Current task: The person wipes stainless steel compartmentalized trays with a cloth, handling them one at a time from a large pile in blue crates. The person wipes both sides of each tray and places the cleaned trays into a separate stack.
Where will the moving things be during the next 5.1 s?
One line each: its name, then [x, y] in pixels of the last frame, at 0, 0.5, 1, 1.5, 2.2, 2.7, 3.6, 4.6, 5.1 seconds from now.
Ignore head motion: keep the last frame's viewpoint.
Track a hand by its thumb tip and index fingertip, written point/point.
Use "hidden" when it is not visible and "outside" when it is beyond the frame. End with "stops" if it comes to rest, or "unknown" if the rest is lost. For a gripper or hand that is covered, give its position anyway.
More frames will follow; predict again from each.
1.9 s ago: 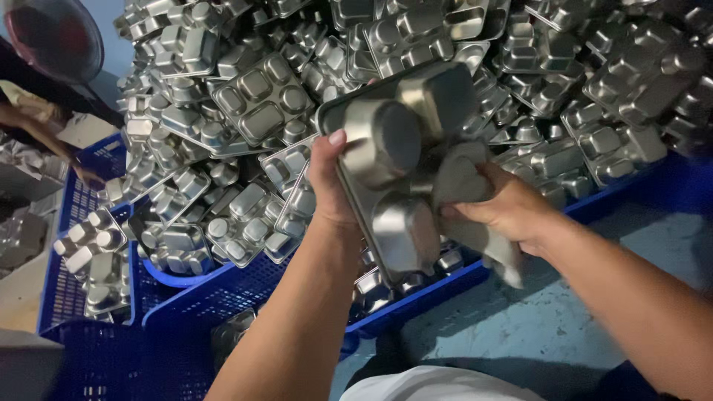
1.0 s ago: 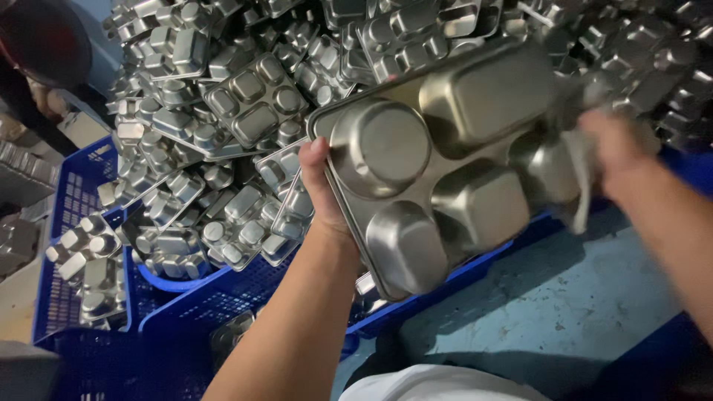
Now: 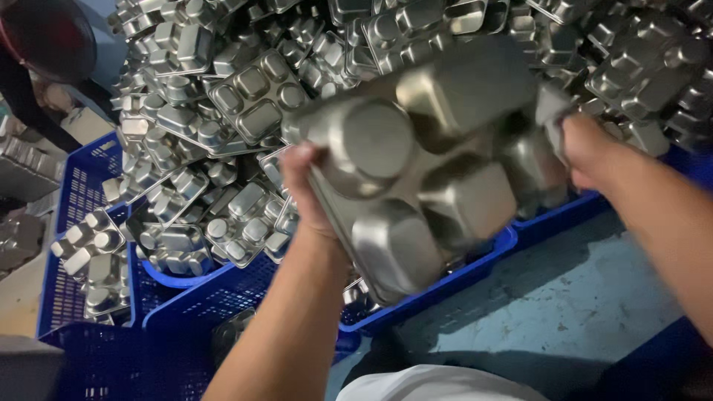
steel compartment tray: [429, 167] [372, 129] [447, 119] [348, 146] [362, 166] [402, 178] [411, 129] [246, 212] [23, 363]
grey wiping cloth: [555, 123] [457, 255] [521, 159] [457, 122] [438, 142] [455, 135] [370, 194] [368, 158] [162, 247]
left hand: [307, 140]/[358, 110] [342, 126]/[358, 100] [386, 182]/[333, 120] [269, 171]/[304, 151] [292, 174]/[327, 157] [339, 167]/[367, 153] [350, 70]/[375, 75] [94, 247]/[153, 213] outside
right hand: [539, 102]/[516, 113] [493, 136]/[442, 147] [490, 133]/[490, 135] [417, 142]/[448, 142] [409, 108]/[420, 100] [418, 120]/[456, 109] [352, 229]/[363, 191] [339, 166]/[353, 150] [113, 259]/[123, 247]

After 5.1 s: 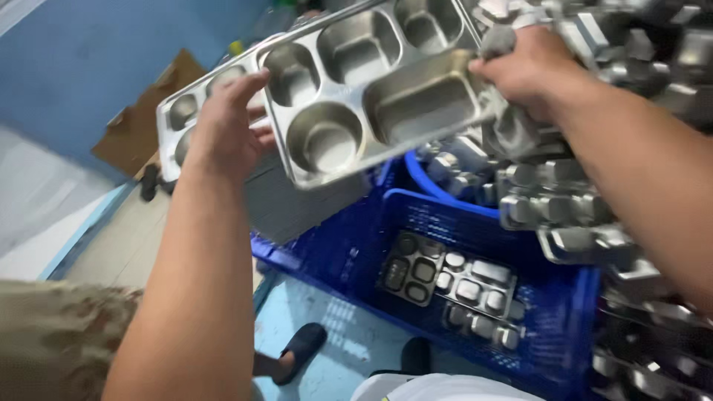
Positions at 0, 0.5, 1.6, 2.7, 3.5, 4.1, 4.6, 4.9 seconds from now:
steel compartment tray: [368, 87] [264, 79] hidden hidden hidden hidden hidden hidden
grey wiping cloth: [507, 100] [385, 64] outside outside outside outside outside outside
left hand: [264, 75]/[264, 78] [269, 88]/[234, 60] outside outside outside outside outside outside
right hand: [472, 71]/[482, 68] outside/[374, 10] outside outside outside outside unknown

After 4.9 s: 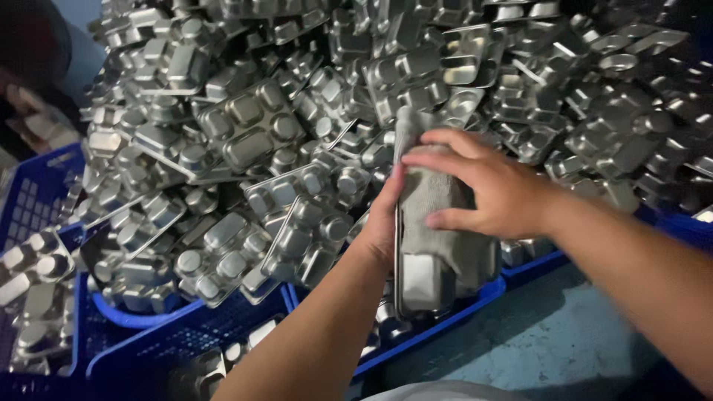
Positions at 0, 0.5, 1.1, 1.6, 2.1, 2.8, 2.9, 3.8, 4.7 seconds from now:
grey wiping cloth: [440, 206] [485, 213] [456, 273] [493, 208] [539, 187] [679, 129] [663, 112] hidden [568, 246]
steel compartment tray: [440, 239] [451, 217] [447, 159] [456, 155] [430, 116] [499, 148] [500, 165] [494, 141] [508, 142]
left hand: [396, 165]/[444, 169] [439, 152]/[474, 152] [426, 106]/[456, 113] [418, 126]/[465, 124] [332, 91]/[383, 66] [375, 128]/[444, 98] [400, 137]/[467, 104] [434, 115]/[470, 101] [405, 159]/[439, 155]
right hand: [430, 220]/[412, 160] [476, 190]/[474, 139] [444, 252]/[458, 205] [472, 227]/[493, 144] [524, 183]/[559, 149] outside/[684, 31] outside [586, 189]/[546, 181] [572, 178]/[568, 180]

